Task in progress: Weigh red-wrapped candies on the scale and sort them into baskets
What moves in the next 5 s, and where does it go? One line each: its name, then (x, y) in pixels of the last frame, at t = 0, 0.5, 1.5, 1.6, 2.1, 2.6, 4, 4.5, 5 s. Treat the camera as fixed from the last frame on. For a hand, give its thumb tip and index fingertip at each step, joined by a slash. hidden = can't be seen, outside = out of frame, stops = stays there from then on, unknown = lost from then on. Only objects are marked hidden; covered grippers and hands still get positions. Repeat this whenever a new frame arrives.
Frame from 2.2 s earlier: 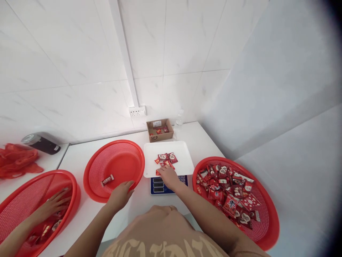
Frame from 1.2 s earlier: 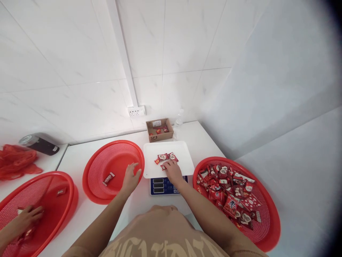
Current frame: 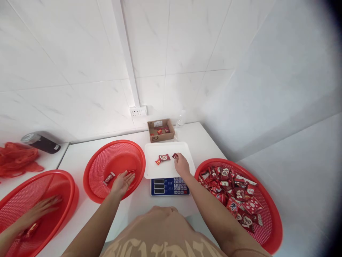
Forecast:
small orange-red candy: (158, 161) (158, 161) (156, 162) (156, 166) (156, 167) (157, 173) hidden (134, 180) (134, 180)
dark red and white candy packet: (164, 158) (161, 163) (161, 171) (160, 172) (163, 175) (164, 171) (118, 180) stops
dark red and white candy packet: (175, 156) hidden hidden (160, 162) (166, 165) (171, 163) (120, 171) stops
left hand: (128, 172)/(128, 169) (132, 171)/(128, 167) (142, 172)/(141, 170) (145, 171)/(143, 169) (158, 170)/(157, 163) (160, 170)/(162, 167) (135, 181)/(134, 178) (156, 213)/(156, 209) (158, 214)/(158, 211)
right hand: (177, 159)/(175, 155) (160, 163)/(159, 157) (158, 164)/(159, 164) (157, 165)/(157, 166) (164, 166)/(166, 169) (168, 163)/(169, 165) unknown

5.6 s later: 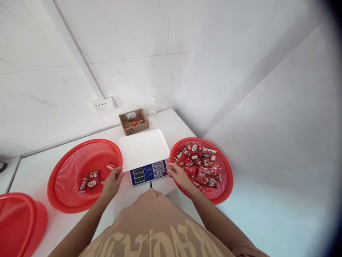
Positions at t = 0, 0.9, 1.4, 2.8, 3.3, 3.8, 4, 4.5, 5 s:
red candy with tan end: hidden (192, 175) (167, 151) (135, 148) stops
large red candy packet: hidden hidden hidden hidden hidden (187, 175) (190, 167) (151, 167) (135, 155)
left hand: (125, 173)/(123, 171) (117, 173)/(112, 163) (138, 172)/(136, 163) (146, 171)/(149, 157) (141, 171)/(142, 162) (139, 175)/(138, 168) (138, 175)/(138, 168) (149, 168)/(147, 168) (136, 160)/(133, 151)
right hand: (168, 170)/(165, 165) (189, 176)/(187, 174) (169, 156)/(171, 154) (151, 145)/(152, 140) (175, 155)/(174, 149) (189, 180)/(185, 172) (188, 168)/(187, 161) (153, 172)/(151, 159) (168, 170)/(167, 161)

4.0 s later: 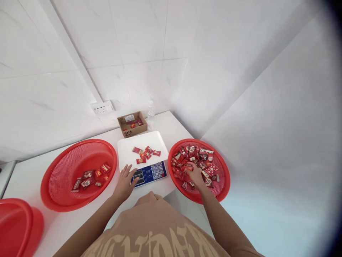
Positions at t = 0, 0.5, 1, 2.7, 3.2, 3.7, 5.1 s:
red plastic basket: (12, 230) (12, 230) (12, 230) (12, 230) (4, 211) outside hidden
large red candy packet: (188, 168) (149, 169) (133, 157) (125, 161) stops
left hand: (137, 177)/(137, 170) (148, 169)/(146, 169) (135, 162)/(132, 153) (113, 154)/(108, 147) unknown
right hand: (186, 169)/(185, 162) (151, 173)/(150, 161) (167, 172)/(165, 163) stops

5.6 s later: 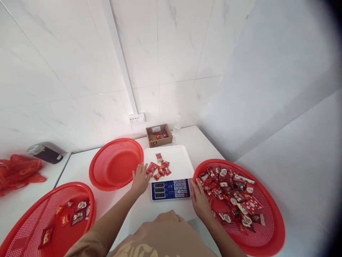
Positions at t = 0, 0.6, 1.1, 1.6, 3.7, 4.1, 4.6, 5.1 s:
left hand: (150, 173)/(148, 165) (158, 173)/(165, 171) (144, 161)/(141, 155) (156, 169)/(159, 167) (165, 164)/(166, 164) (147, 153)/(148, 153) (144, 168)/(143, 162) (154, 183)/(158, 182)

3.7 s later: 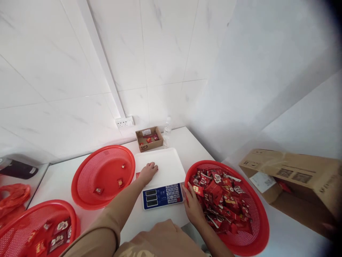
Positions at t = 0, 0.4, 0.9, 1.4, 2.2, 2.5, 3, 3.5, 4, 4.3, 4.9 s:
red plastic basket: (104, 176) (104, 176) (104, 176) (104, 176) (104, 178) (92, 172) (84, 170) stops
large red candy packet: (138, 175) (138, 175) (138, 175) (144, 183) hidden hidden hidden hidden hidden hidden hidden
red and yellow candy packet: hidden hidden hidden hidden hidden hidden hidden (232, 185) (161, 184) (151, 165) (151, 165)
dark red candy packet: hidden hidden hidden hidden hidden hidden hidden (241, 192) (174, 186) (168, 182) (161, 178)
left hand: (156, 170)/(157, 169) (137, 160)/(138, 160) (134, 177)/(134, 170) (145, 192)/(150, 190) (125, 193)/(123, 190) (107, 190)/(106, 186) (126, 185)/(123, 176) (141, 193)/(141, 185) (164, 186)/(164, 185) (152, 172)/(146, 169) (146, 200)/(145, 197)

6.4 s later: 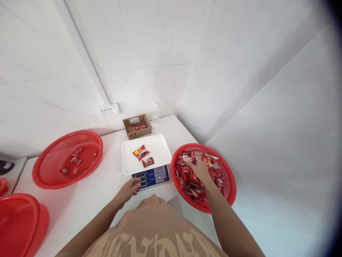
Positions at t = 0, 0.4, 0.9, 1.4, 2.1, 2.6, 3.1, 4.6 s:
red and white candy packet: (190, 160) (146, 157) stops
left hand: (142, 183)/(141, 181) (138, 177)/(139, 169) (143, 178)/(145, 164) (144, 184)/(146, 172) (137, 188)/(139, 177) (144, 175)/(143, 162) (146, 170)/(144, 158) unknown
right hand: (186, 161)/(188, 161) (144, 159)/(147, 158) (159, 157)/(158, 153) (182, 179)/(180, 169) (155, 158)/(154, 155) (169, 175)/(169, 165) stops

